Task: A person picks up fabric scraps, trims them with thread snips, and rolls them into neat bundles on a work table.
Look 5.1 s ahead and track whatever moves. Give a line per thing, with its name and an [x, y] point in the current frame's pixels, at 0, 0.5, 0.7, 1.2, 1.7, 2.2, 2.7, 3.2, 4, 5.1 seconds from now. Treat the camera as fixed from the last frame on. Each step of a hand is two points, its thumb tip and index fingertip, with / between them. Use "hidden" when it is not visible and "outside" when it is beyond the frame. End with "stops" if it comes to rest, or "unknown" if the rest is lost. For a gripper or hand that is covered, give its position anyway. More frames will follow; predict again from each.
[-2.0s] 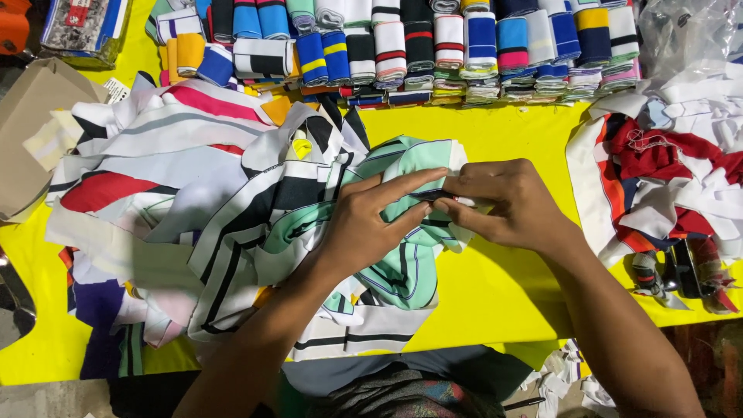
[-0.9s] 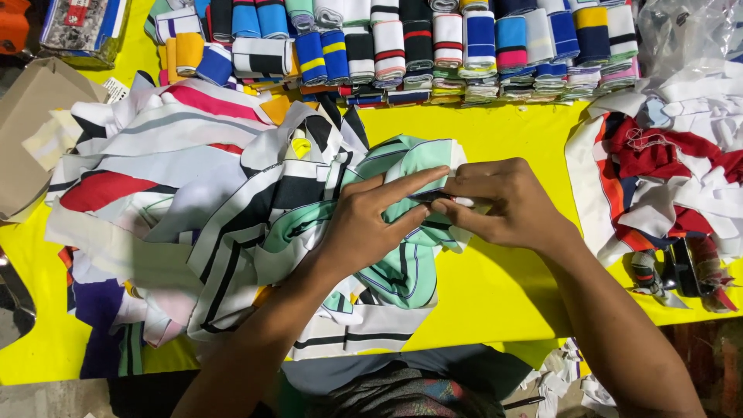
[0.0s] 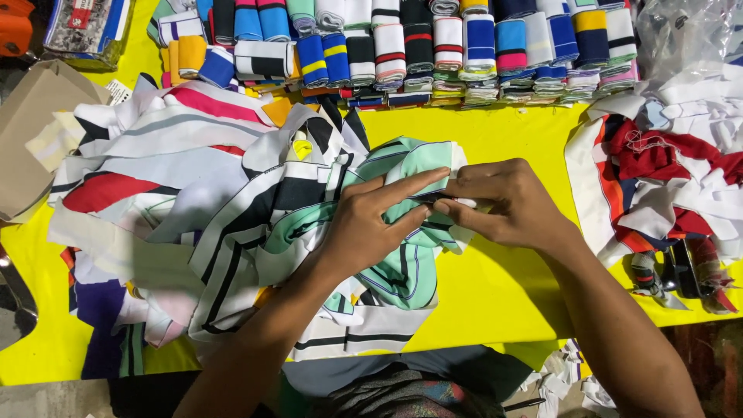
black-bladed thread snips: [452, 200] [449, 201] [451, 200] [449, 200] [448, 202] [449, 201] [448, 202] [447, 201] [445, 200] [512, 162]
left hand: [427, 206]/[448, 168] [425, 207]/[446, 169] [424, 207]/[445, 171] [421, 207]/[442, 173] [420, 209]/[439, 174] [419, 209]/[439, 174] [421, 208]/[443, 175] [420, 208]/[444, 175] [419, 210]/[440, 171] [406, 184]/[413, 186]
right hand: [440, 205]/[423, 190] [438, 208]/[423, 195] [441, 205]/[423, 190] [438, 209]/[423, 196] [436, 209]/[422, 198] [439, 208]/[425, 199] [436, 209]/[424, 199] [437, 211]/[424, 200] [434, 207]/[421, 194] [473, 170]/[475, 164]

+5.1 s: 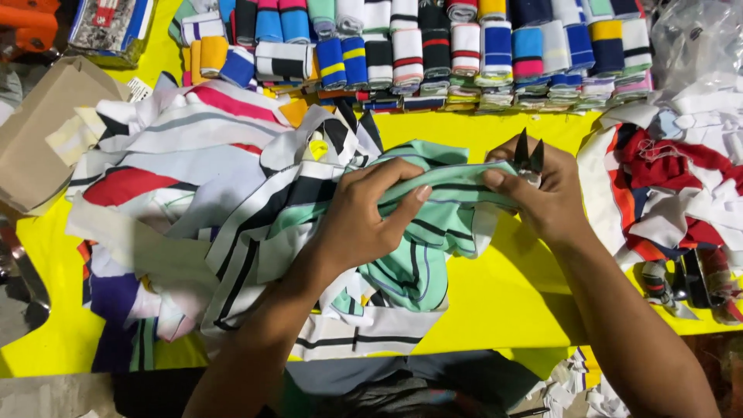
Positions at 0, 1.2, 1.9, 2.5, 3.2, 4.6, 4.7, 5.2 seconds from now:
black-bladed thread snips: [528, 166] [513, 141] [489, 173] [476, 188] [473, 187] [465, 188] stops
left hand: [426, 184]/[433, 186] [428, 192]/[440, 186] [434, 187]/[435, 175] [433, 190]/[439, 169] [440, 196]/[438, 174] stops
right hand: [490, 173]/[491, 167] [485, 149]/[478, 145] [491, 180]/[464, 159] [464, 198]/[450, 182] [462, 194]/[446, 178] stops

